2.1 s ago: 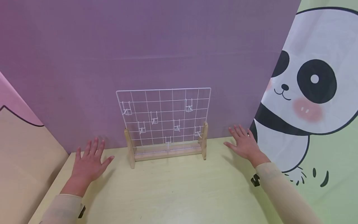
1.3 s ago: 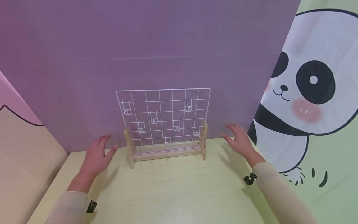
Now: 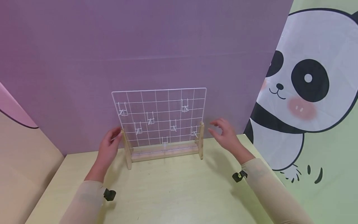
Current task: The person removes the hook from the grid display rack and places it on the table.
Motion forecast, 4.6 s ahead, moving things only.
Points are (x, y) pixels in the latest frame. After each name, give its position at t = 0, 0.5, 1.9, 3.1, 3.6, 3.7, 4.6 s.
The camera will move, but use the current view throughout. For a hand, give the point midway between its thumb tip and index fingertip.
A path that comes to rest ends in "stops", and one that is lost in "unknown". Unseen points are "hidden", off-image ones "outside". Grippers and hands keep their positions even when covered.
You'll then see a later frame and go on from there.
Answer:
white wire hook: (194, 131) (194, 131) (194, 131) (194, 130) (192, 129) (191, 131) (190, 144)
right hand: (204, 127) (199, 130) (190, 138) (191, 133) (192, 132) (192, 132) (189, 143)

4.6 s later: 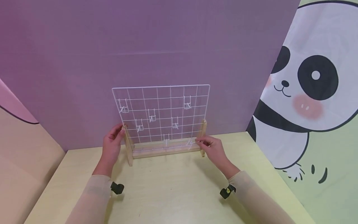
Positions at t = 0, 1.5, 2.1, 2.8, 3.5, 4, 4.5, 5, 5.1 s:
white wire hook: (191, 141) (192, 154) stops
right hand: (191, 141) (191, 150) (189, 154) (190, 156) (189, 153) (190, 142) (192, 125) (190, 111) (189, 110)

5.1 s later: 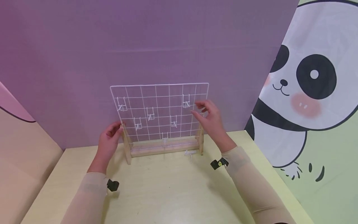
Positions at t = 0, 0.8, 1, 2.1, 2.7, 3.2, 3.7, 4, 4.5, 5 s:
white wire hook: (186, 102) (186, 102) (186, 102) (188, 99) (191, 105) (194, 113) (195, 119) (194, 123) (190, 131) (186, 138)
right hand: (188, 108) (182, 106) (182, 107) (184, 103) (188, 109) (191, 117) (192, 123) (191, 127) (187, 134) (183, 140)

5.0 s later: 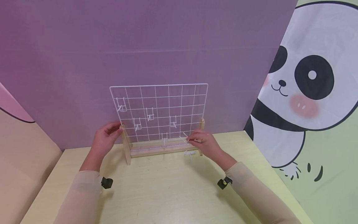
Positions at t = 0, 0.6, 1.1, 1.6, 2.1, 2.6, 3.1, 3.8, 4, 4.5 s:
white wire hook: (186, 139) (181, 146) (178, 149) (176, 151) (176, 154) (176, 154) (176, 156) (177, 153) stops
right hand: (183, 141) (178, 146) (176, 149) (175, 150) (175, 152) (175, 153) (176, 153) (176, 156) stops

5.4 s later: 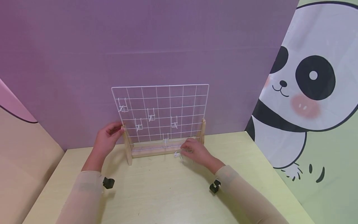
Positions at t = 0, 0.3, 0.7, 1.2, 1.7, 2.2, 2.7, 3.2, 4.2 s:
right hand: (176, 150) (176, 141) (174, 131) (171, 128) (170, 127) (170, 128) (170, 127) (171, 123) (174, 122)

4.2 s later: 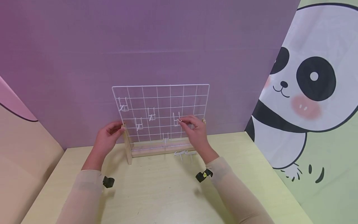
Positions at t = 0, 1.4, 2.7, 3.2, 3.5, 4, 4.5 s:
white wire hook: (177, 120) (176, 134) (170, 149) (168, 150) (166, 151) (165, 153) (164, 155)
right hand: (174, 122) (176, 136) (170, 147) (167, 149) (165, 150) stops

